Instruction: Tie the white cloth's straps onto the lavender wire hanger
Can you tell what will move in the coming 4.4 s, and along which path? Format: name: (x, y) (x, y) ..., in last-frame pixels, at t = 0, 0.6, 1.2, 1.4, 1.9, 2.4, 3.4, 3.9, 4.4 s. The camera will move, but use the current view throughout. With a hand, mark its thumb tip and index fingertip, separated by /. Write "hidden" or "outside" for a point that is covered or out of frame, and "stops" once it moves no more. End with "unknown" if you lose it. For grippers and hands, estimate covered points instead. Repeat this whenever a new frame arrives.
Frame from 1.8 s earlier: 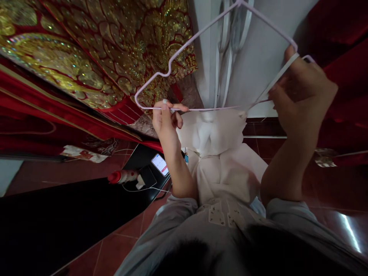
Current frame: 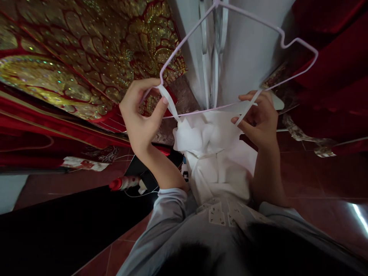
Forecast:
left hand: (166, 95)/(162, 85) (151, 104)/(158, 110) (154, 104)/(161, 114) (153, 105)/(160, 114) (154, 104)/(161, 114) (185, 122)/(189, 119) (166, 108)/(166, 115) (163, 110)/(163, 116) (166, 112)/(167, 117)
right hand: (228, 122)/(237, 100) (296, 98)/(308, 82) (289, 82)/(310, 58) (272, 69)/(291, 50) (262, 94)/(291, 45) (215, 123)/(212, 106) (274, 97)/(293, 66) (291, 67)/(330, 19) (226, 113)/(230, 96)

